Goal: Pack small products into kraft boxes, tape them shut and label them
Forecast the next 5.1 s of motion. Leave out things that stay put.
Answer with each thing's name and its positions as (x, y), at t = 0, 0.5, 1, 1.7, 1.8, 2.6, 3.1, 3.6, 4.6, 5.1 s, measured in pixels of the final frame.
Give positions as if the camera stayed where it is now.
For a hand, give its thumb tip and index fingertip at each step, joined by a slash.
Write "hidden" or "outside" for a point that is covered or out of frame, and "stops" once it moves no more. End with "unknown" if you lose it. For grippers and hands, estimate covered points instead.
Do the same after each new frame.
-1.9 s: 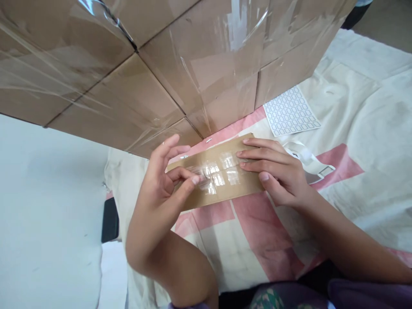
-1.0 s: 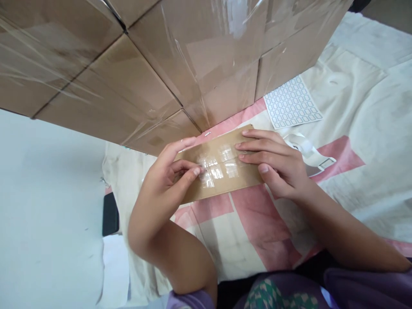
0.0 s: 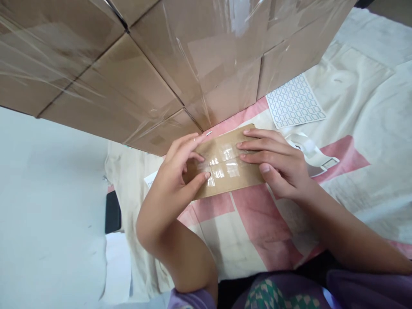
taped kraft box: (219, 166) (218, 166) (212, 177) (204, 207) stops
sheet of blue-bordered labels: (150, 179) (150, 179) (150, 179) (162, 183) (161, 183) outside hidden outside outside outside
left hand: (211, 171)/(209, 135) (208, 158)/(201, 137) (207, 161)/(201, 140) (173, 191)/(144, 180) (167, 189)/(149, 181) unknown
right hand: (260, 166)/(239, 165) (257, 166)/(240, 166) (257, 167)/(239, 164) (264, 165)/(242, 163) (263, 167)/(242, 164) outside/(258, 262) outside/(390, 180) (384, 137)/(341, 149) (409, 134)/(368, 91) outside/(370, 93)

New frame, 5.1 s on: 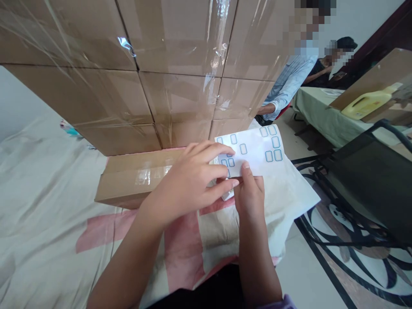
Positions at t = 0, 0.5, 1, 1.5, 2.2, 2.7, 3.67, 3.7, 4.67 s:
taped kraft box: (138, 179) (138, 179) (138, 179) (138, 179) (138, 179) (138, 179) (138, 183) (137, 183) (131, 184)
sheet of blue-bordered labels: (248, 153) (247, 152) (239, 153) (235, 161) (223, 155) (220, 144) (196, 168) (197, 168) (191, 181)
small white label: hidden (227, 126) (218, 117) (213, 138) (205, 131) (177, 134) (127, 142) (127, 142) hidden
small white label: hidden hidden hidden hidden hidden (182, 145) (131, 153) (129, 152) hidden
left hand: (234, 179)/(222, 187) (229, 164)/(232, 135) (223, 166)/(223, 126) (220, 172)/(220, 144) (210, 164)/(208, 139) (176, 147)/(183, 138) (133, 156)/(131, 144) (130, 155)/(131, 144) unknown
right hand: (243, 161)/(237, 149) (237, 166)/(233, 149) (226, 172)/(222, 154) (220, 181)/(210, 174) (230, 162)/(229, 164) (217, 163)/(220, 152) (217, 163)/(222, 142) (216, 163)/(219, 143) (174, 186)/(170, 188)

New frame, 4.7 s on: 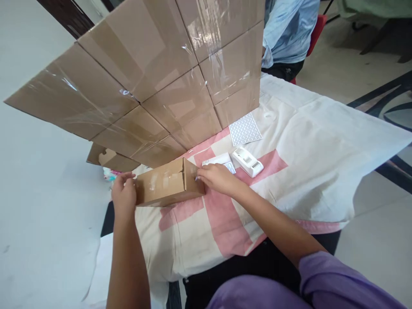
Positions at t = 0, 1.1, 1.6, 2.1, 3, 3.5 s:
taped kraft box: (169, 183) hidden hidden hidden hidden (202, 105)
kraft box with tabbed flaps: (111, 159) (111, 159) (111, 159) (111, 159) (68, 151) (142, 201)
pink and teal wet wipes pack: (111, 175) (111, 175) (111, 175) (113, 168) (72, 176) (186, 225)

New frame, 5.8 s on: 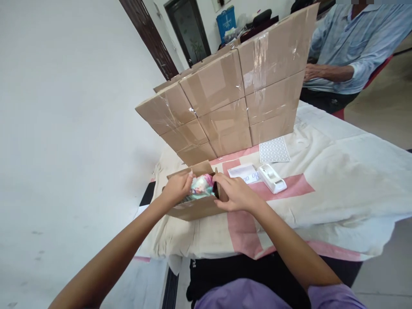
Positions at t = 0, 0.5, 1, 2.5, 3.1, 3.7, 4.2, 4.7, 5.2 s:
kraft box with tabbed flaps: (194, 196) (192, 189) (192, 190) (196, 188) (201, 188) (193, 190) stops
pink and teal wet wipes pack: (200, 186) (201, 193) (200, 195) hidden hidden hidden (198, 187) stops
small white label: hidden hidden hidden (170, 198) (183, 196) hidden hidden hidden hidden
left hand: (193, 173)/(195, 181) (189, 191)/(196, 199) (190, 204)/(199, 203) (171, 200)/(163, 179) (183, 196)/(181, 179) (249, 218)/(257, 214) (262, 178)/(267, 171) (275, 190)/(274, 168) (289, 195)/(276, 166)
right hand: (216, 200)/(211, 183) (217, 196)/(214, 179) (219, 199)/(213, 180) (217, 186)/(216, 162) (219, 183)/(211, 184) (279, 159)/(276, 165) (276, 166)/(276, 178) (277, 172)/(278, 176) (277, 174)/(281, 179)

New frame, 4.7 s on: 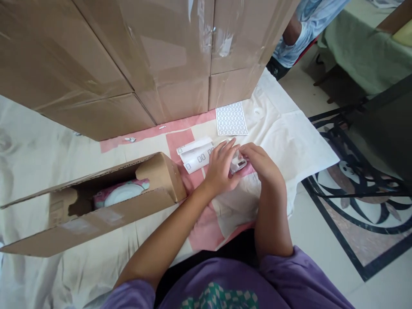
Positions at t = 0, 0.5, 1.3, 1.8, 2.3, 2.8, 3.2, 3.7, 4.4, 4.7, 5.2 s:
kraft box with tabbed flaps: (97, 209) (97, 209) (97, 209) (97, 209) (97, 209) (97, 209) (97, 209) (97, 209) (97, 209) (100, 212) (120, 202)
strip of clear tape: hidden hidden (241, 166) (244, 168) (243, 169) (244, 168) (243, 169) (212, 215) (122, 276) outside (72, 225)
left hand: (237, 172)/(241, 147) (250, 177)/(242, 144) (247, 168)/(235, 140) (244, 165)/(236, 140) (241, 166)/(236, 140) (239, 166)/(236, 141) (241, 168)/(236, 142) (200, 244)/(206, 229) unknown
right hand: (241, 150)/(241, 156) (241, 154)/(245, 161) (244, 166)/(255, 182) (242, 169)/(248, 184) (242, 170)/(247, 184) (240, 170)/(244, 186) (241, 173)/(242, 188) (211, 230)/(214, 235) (120, 266)/(134, 245) (101, 227)/(85, 191) (127, 204)/(125, 180)

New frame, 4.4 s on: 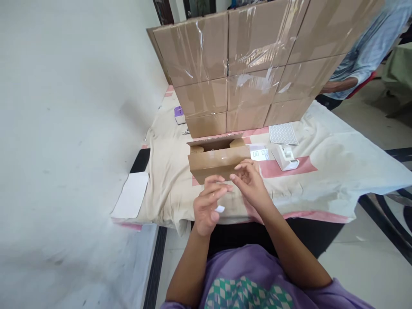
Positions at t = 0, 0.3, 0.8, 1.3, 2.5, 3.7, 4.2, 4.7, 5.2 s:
small white label: (220, 209) (194, 193) (201, 160) hidden (215, 147) (218, 149) (218, 150) (209, 149) (214, 151)
strip of clear tape: (229, 183) (206, 176) (211, 156) hidden (223, 153) stops
left hand: (220, 214)/(226, 187) (194, 198)/(191, 169) (200, 162)/(195, 145) unknown
right hand: (232, 175)/(236, 170) (231, 153)/(231, 137) (229, 157)/(224, 149) (230, 157)/(224, 149) (235, 161)/(227, 147) (237, 162)/(224, 155) stops

